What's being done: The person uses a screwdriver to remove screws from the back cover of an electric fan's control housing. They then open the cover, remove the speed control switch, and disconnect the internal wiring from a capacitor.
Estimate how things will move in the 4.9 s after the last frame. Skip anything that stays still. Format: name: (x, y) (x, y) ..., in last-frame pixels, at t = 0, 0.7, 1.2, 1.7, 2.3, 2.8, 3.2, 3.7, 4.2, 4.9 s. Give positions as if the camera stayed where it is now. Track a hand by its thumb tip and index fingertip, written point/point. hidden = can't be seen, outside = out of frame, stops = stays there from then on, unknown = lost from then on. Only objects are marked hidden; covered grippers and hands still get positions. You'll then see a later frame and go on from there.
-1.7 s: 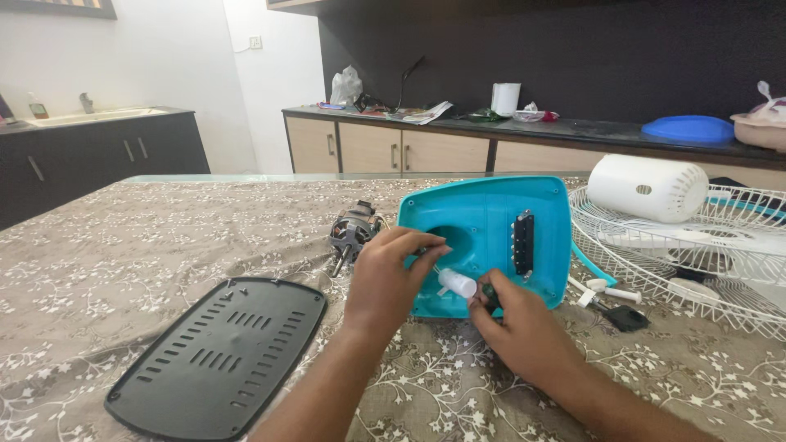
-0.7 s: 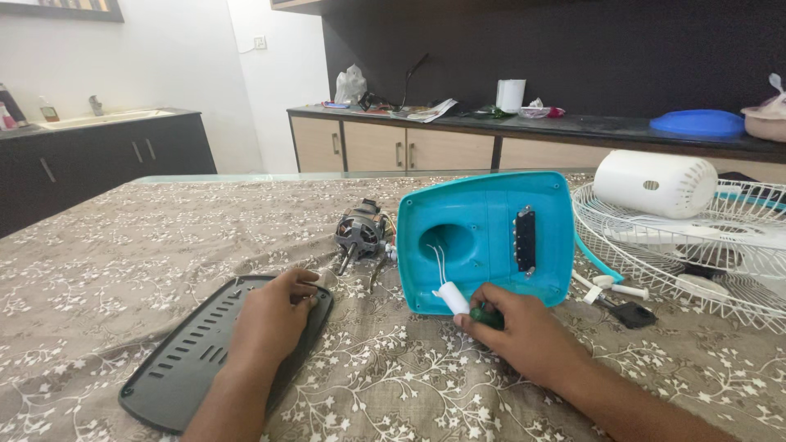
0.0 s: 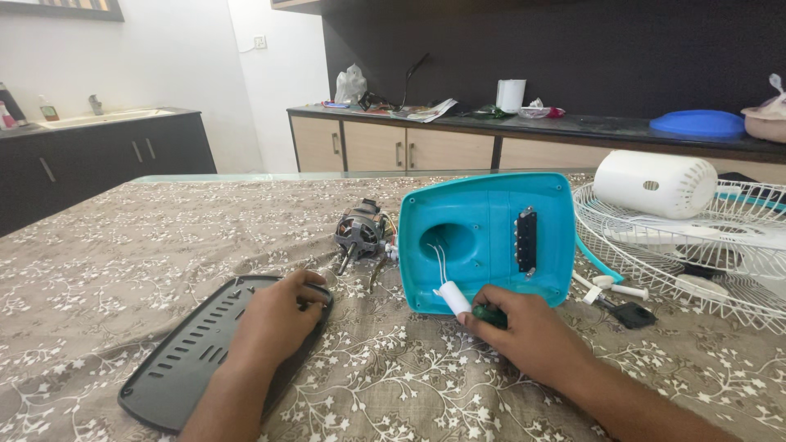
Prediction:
green-handled screwdriver: (488, 314) (571, 237) (569, 254) (560, 235) (558, 235) (556, 234) (554, 229) (544, 212) (583, 190) (559, 216)
left hand: (313, 306)/(318, 282) (362, 237)/(360, 218) (526, 223)/(552, 186) (521, 223)/(529, 210) (523, 224)/(529, 209) (523, 226)/(529, 210) (524, 222)/(536, 202) (531, 224)/(542, 209) (539, 218)/(535, 202) (530, 238)/(526, 211)
right hand: (461, 322)/(474, 319) (583, 220)/(578, 239) (580, 251)/(546, 252) (562, 223)/(532, 229) (564, 227)/(532, 234) (561, 226)/(529, 233) (564, 223)/(539, 245) (545, 221)/(562, 225) (554, 204)/(581, 183) (569, 234)/(562, 212)

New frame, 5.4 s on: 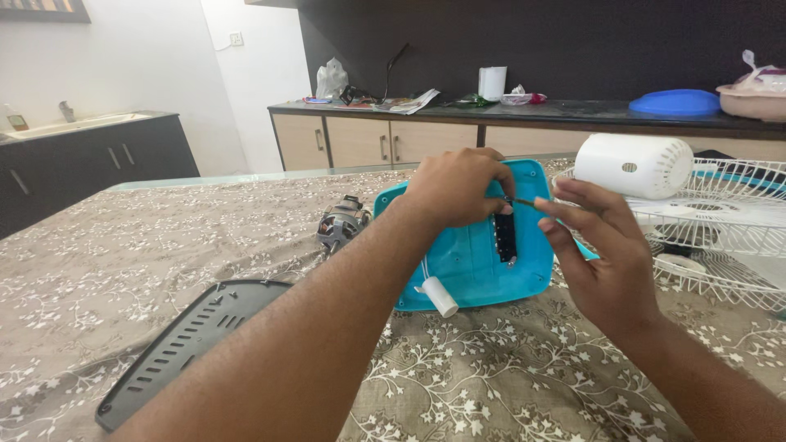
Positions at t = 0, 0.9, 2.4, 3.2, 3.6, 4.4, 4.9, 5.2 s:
green-handled screwdriver: (531, 204) (538, 211) (534, 211) (556, 228) (538, 252) (521, 275) (516, 284) (510, 279)
small metal screw: (508, 200) (508, 200) (508, 200) (508, 198) (511, 200) (431, 148) (290, 297) hidden
left hand: (507, 216)/(507, 198) (505, 216)/(510, 198) (505, 215)/(509, 201) (503, 206)/(515, 200) (511, 211)/(507, 197) (430, 156)/(427, 148) (291, 304)/(290, 274) (302, 309)/(296, 277)
right hand: (545, 229)/(541, 207) (538, 234)/(541, 205) (541, 234)/(539, 216) (552, 232)/(564, 212) (528, 251)/(531, 232) (502, 276)/(497, 260) (492, 286)/(501, 271) (486, 285)/(494, 269)

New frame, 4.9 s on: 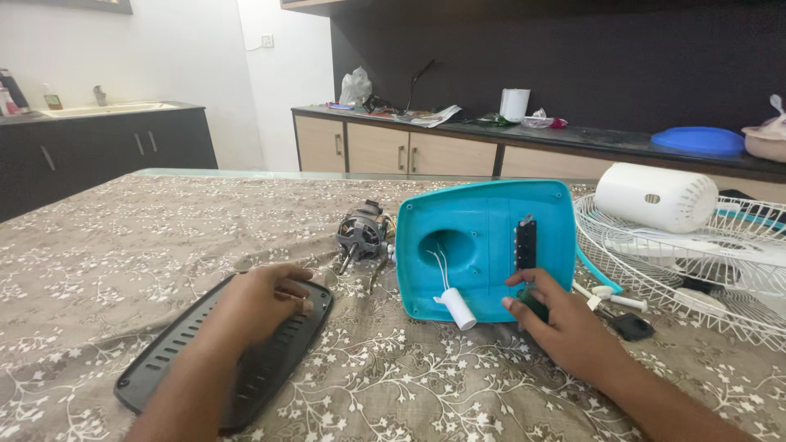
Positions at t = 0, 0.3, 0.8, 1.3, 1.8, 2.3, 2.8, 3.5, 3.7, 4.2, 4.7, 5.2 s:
green-handled screwdriver: (532, 303) (526, 298) (579, 263) (577, 296) (556, 312) (546, 322) (548, 321) (546, 319) (548, 318) (535, 296) (539, 291) (541, 314)
left hand: (308, 306)/(308, 276) (317, 311)/(313, 279) (378, 219)/(373, 196) (514, 260)/(542, 222) (523, 250)/(524, 220) stops
right hand: (508, 303)/(517, 289) (502, 301)/(510, 286) (610, 235)/(593, 254) (595, 290)/(556, 293) (549, 290)/(529, 293) (539, 307)/(529, 310) (543, 305)/(532, 309) (542, 304)/(532, 307) (545, 301)/(533, 305) (536, 297)/(522, 307) (543, 298)/(550, 315) (535, 295)/(524, 301)

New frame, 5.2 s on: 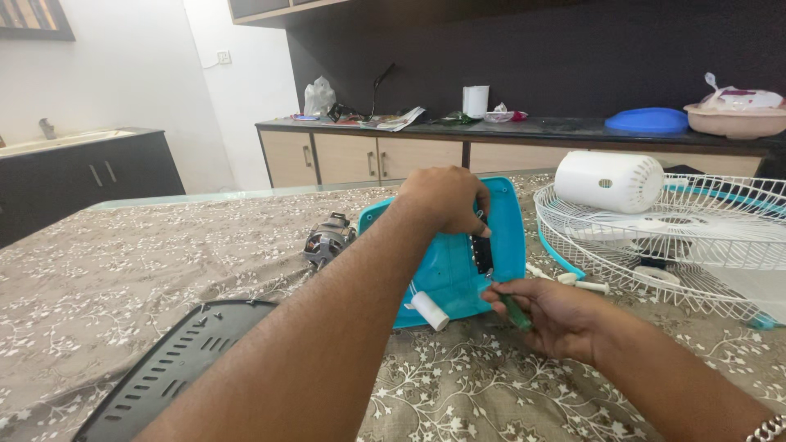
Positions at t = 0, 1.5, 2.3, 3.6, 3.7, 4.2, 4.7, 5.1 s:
green-handled screwdriver: (510, 304) (522, 308) (520, 308) (523, 302) (524, 302) (525, 300) (504, 303) (525, 307)
right hand: (503, 286)/(493, 293) (506, 284)/(486, 293) (500, 288)/(485, 294) (508, 283)/(479, 287) (508, 283)/(481, 288) (507, 282)/(482, 284) (497, 282)/(485, 286) (501, 279)/(477, 283)

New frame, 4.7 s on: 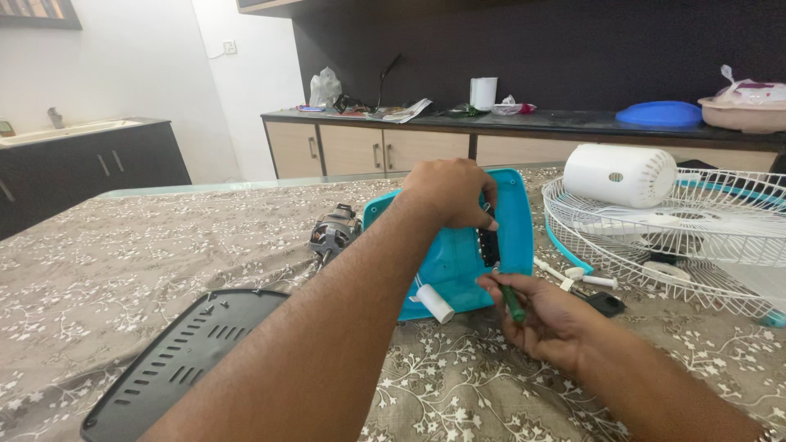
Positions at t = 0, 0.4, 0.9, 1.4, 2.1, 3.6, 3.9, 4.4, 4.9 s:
green-handled screwdriver: (510, 298) (531, 303) (521, 304) (543, 323) (515, 271) hidden hidden hidden hidden
right hand: (504, 278)/(491, 282) (507, 275)/(483, 279) (498, 275)/(493, 283) (501, 261)/(502, 274) (495, 268)/(508, 286) (494, 271)/(508, 275) (495, 272)/(510, 279) (494, 285)/(504, 269) (487, 283)/(507, 281)

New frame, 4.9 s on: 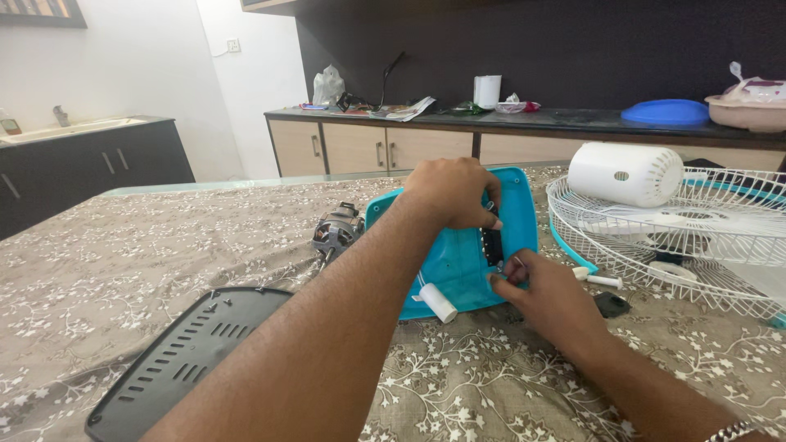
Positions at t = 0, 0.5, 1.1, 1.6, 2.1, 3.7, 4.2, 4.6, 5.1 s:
green-handled screwdriver: hidden hidden hidden (520, 341) (471, 308) (505, 342) stops
small metal screw: (499, 270) (497, 267) (484, 264) (474, 286) (308, 300) hidden hidden hidden hidden
left hand: (494, 235)/(491, 207) (493, 234)/(493, 207) (504, 228)/(509, 214) (468, 294)/(470, 283) (308, 302)/(302, 296) unknown
right hand: (490, 281)/(511, 279) (496, 274)/(508, 272) (488, 268)/(482, 272) (477, 284)/(482, 306) (459, 309)/(439, 291) (490, 280)/(507, 256) (486, 266)/(511, 250) (475, 259)/(511, 231) (484, 259)/(508, 240)

